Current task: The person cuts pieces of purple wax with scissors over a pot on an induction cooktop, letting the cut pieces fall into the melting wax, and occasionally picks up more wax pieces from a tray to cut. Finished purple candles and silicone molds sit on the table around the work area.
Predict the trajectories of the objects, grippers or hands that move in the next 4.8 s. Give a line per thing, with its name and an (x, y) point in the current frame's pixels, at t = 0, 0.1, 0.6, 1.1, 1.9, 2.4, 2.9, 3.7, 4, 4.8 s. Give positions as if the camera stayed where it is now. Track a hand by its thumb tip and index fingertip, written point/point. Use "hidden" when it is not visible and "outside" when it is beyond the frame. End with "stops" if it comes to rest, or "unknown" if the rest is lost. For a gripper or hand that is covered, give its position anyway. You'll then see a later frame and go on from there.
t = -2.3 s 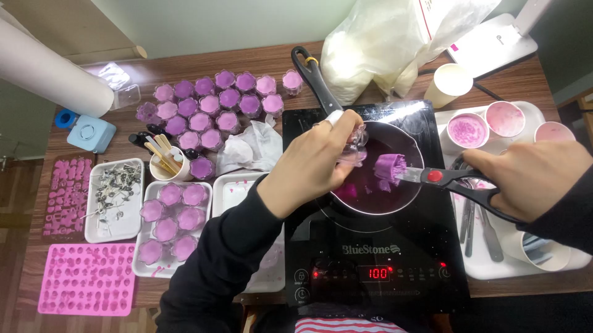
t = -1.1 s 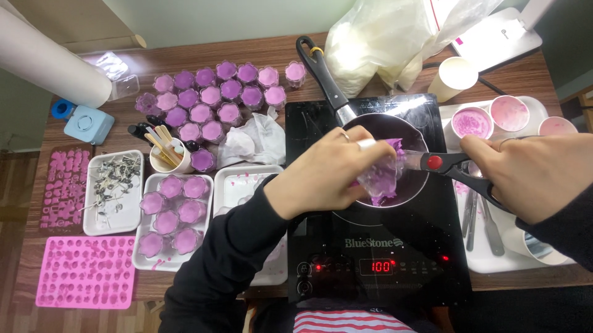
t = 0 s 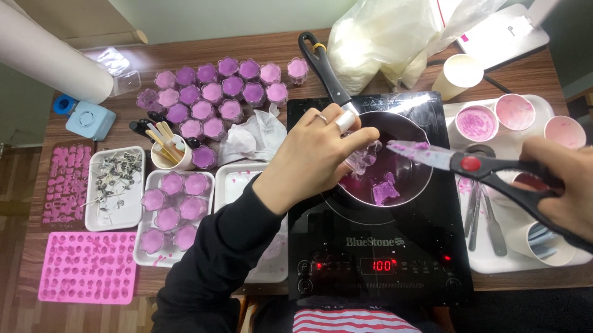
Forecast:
black scissors with red pivot: (478, 166) (466, 175) (423, 177) (432, 183) (443, 180) (443, 174) (440, 177) (421, 179) (411, 179) (328, 205)
clear flower-shaped glass cup: (362, 155) (364, 156) (367, 163) (364, 162) (355, 154) (349, 150) (345, 138) (342, 156) (341, 157) (188, 207)
left hand: (348, 165)/(376, 135) (349, 155)/(376, 135) (350, 152)/(367, 143) (352, 146)/(358, 144) (357, 168)/(358, 131) (366, 173)/(350, 126) (345, 136)/(350, 117) (358, 177)/(345, 135) (363, 178)/(351, 136) (243, 209)/(217, 171)
right hand: (503, 195)/(522, 184) (492, 204)/(515, 190) (464, 195)/(471, 184) (467, 201)/(480, 191) (486, 211)/(483, 173) (442, 209)/(462, 195) (439, 214)/(455, 197) (414, 214)/(417, 209) (411, 211)/(403, 210) (330, 243)/(328, 233)

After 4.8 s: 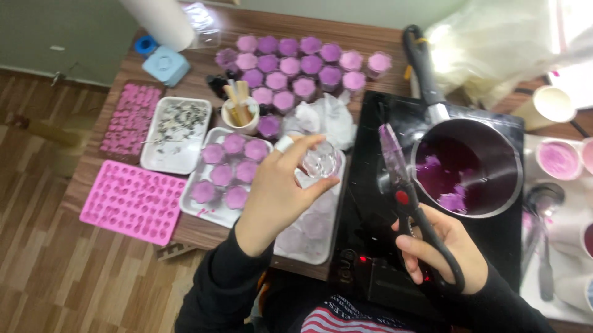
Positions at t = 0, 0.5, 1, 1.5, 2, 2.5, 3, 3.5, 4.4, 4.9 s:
black scissors with red pivot: (405, 203) (346, 201) (337, 190) (334, 184) (331, 182) (330, 179) (339, 183) (397, 203) (541, 211) (540, 203)
clear flower-shaped glass cup: (320, 161) (285, 157) (296, 157) (304, 158) stops
clear flower-shaped glass cup: (270, 127) (270, 127) (270, 127) (270, 127) (279, 129) (284, 132) (289, 148) (337, 181) (481, 150) (476, 153)
left hand: (336, 182)/(324, 139) (296, 167)/(283, 139) (299, 165)/(287, 146) (282, 143)/(267, 123) (288, 140)/(265, 118) (293, 142)/(272, 122) (302, 162)/(275, 122) (347, 200)/(321, 143) (475, 168)/(512, 125) (469, 151)/(488, 134)
right hand: (400, 241)/(396, 231) (337, 223)/(346, 220) (331, 215)/(342, 214) (326, 208)/(338, 207) (325, 207)/(339, 205) (325, 204)/(339, 201) (336, 213)/(348, 208) (391, 242)/(402, 226) (563, 244)/(578, 211) (580, 241)/(583, 198)

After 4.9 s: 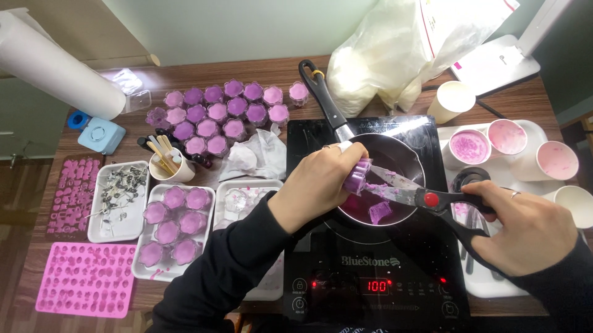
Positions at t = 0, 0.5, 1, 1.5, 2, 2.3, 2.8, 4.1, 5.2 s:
black scissors with red pivot: (439, 201) (433, 196) (418, 187) (416, 191) (415, 192) (418, 193) (426, 193) (437, 185) (446, 193)
clear flower-shaped glass cup: (357, 176) (361, 180) (364, 175) (363, 177) (362, 176) (359, 174) (355, 170) (363, 161) (353, 173)
purple wax chunk: hidden hidden hidden hidden (367, 173) (368, 172) (372, 170) (390, 170) hidden
left hand: (354, 174)/(361, 158) (353, 176)/(356, 164) (349, 165)/(353, 159) (346, 168)/(351, 163) (342, 169)/(351, 160) (347, 174)/(347, 161) (337, 168)/(346, 157) (380, 187)/(360, 136) (352, 182)/(351, 148)
right hand: (476, 230)/(469, 190) (455, 217)/(468, 184) (432, 203)/(450, 180) (438, 208)/(451, 191) (432, 209)/(450, 194) (436, 209)/(453, 198) (447, 209)/(465, 198) (461, 210)/(483, 193) (492, 229)/(487, 193)

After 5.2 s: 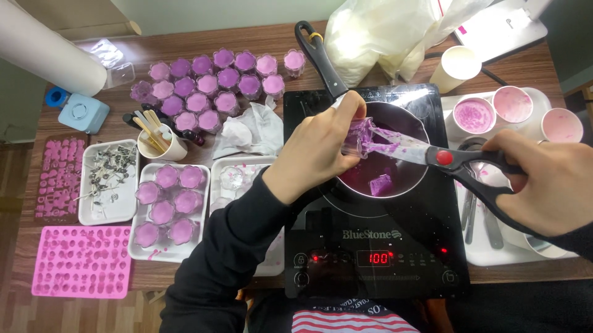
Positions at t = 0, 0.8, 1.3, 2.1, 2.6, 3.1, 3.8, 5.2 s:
black scissors with red pivot: (451, 159) (439, 163) (426, 155) (431, 155) (427, 152) (428, 154) (439, 162) (449, 151)
clear flower-shaped glass cup: (358, 138) (365, 152) (369, 143) (373, 142) (373, 142) (374, 143) (370, 130) (364, 128)
left hand: (356, 150)/(356, 112) (352, 149)/(364, 132) (354, 128)/(359, 124) (355, 123)/(365, 121) (357, 122)/(366, 119) (376, 123)/(369, 126) (371, 109)/(364, 109) (380, 153)/(372, 116)
right hand: (497, 194)/(494, 158) (483, 190)/(485, 158) (471, 184)/(469, 154) (475, 179)/(473, 155) (470, 174)/(468, 153) (470, 174)/(474, 158) (480, 182)/(484, 161) (476, 168)/(486, 151)

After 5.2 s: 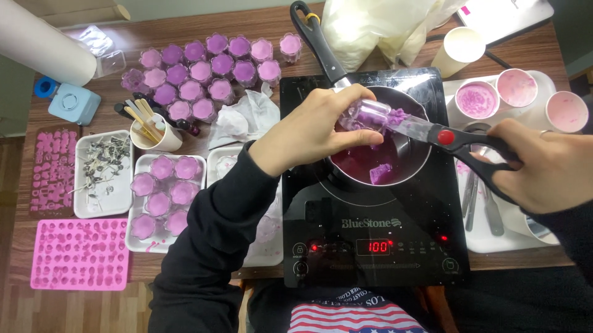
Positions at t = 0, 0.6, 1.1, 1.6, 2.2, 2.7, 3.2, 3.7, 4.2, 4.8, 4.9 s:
black scissors with red pivot: (453, 140) (432, 142) (436, 148) (447, 147) (434, 152) (456, 148) (430, 155) (436, 151) (433, 157) (453, 153) (456, 152)
clear flower-shaped glass cup: (364, 116) (373, 120) (366, 115) (353, 121) (361, 129) (355, 114) (367, 136) (365, 133) (366, 137) (350, 123) (350, 120)
left hand: (382, 142)/(374, 103) (385, 143)/(375, 101) (373, 141)/(367, 98) (361, 145)/(368, 102) (357, 115)/(364, 114) (360, 137)/(371, 92) (367, 162)/(390, 117) (362, 154)/(385, 117) (362, 159)/(384, 122) (356, 144)/(364, 90) (350, 140)/(368, 96)
right hand: (480, 157)/(492, 139) (470, 167)/(474, 149) (472, 171)/(478, 149) (487, 172)/(491, 148) (475, 176)/(481, 156) (485, 173)/(501, 153) (458, 174)/(479, 161) (467, 176)/(487, 162) (462, 180)/(479, 164) (483, 180)/(489, 153) (489, 180)/(491, 152)

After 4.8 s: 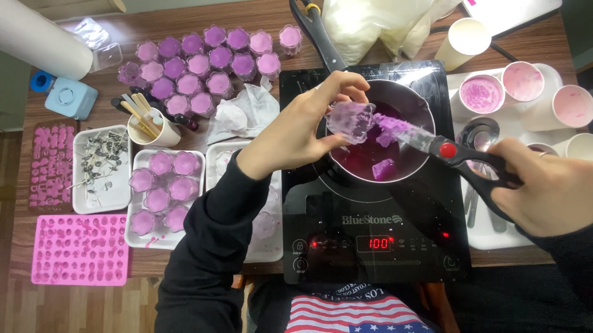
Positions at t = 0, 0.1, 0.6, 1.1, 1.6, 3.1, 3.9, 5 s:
black scissors with red pivot: (455, 153) (458, 151) (454, 149) (469, 141) (439, 150) (453, 143) (433, 137) (431, 138)
clear flower-shaped glass cup: (350, 122) (350, 119) (348, 114) (358, 121) (361, 117) (366, 121) (384, 124) (389, 128)
left hand: (356, 144)/(364, 89) (350, 140)/(368, 95) (357, 143)/(353, 82) (360, 144)/(363, 103) (366, 94)/(364, 102) (376, 106)/(371, 105) (380, 122)/(379, 121) (376, 124)/(376, 125)
right hand: (485, 180)/(492, 152) (492, 180)/(494, 152) (484, 177)/(495, 151) (497, 174)/(513, 149) (476, 176)/(487, 157) (490, 177)/(499, 152) (458, 161)/(483, 162) (454, 155)/(486, 166)

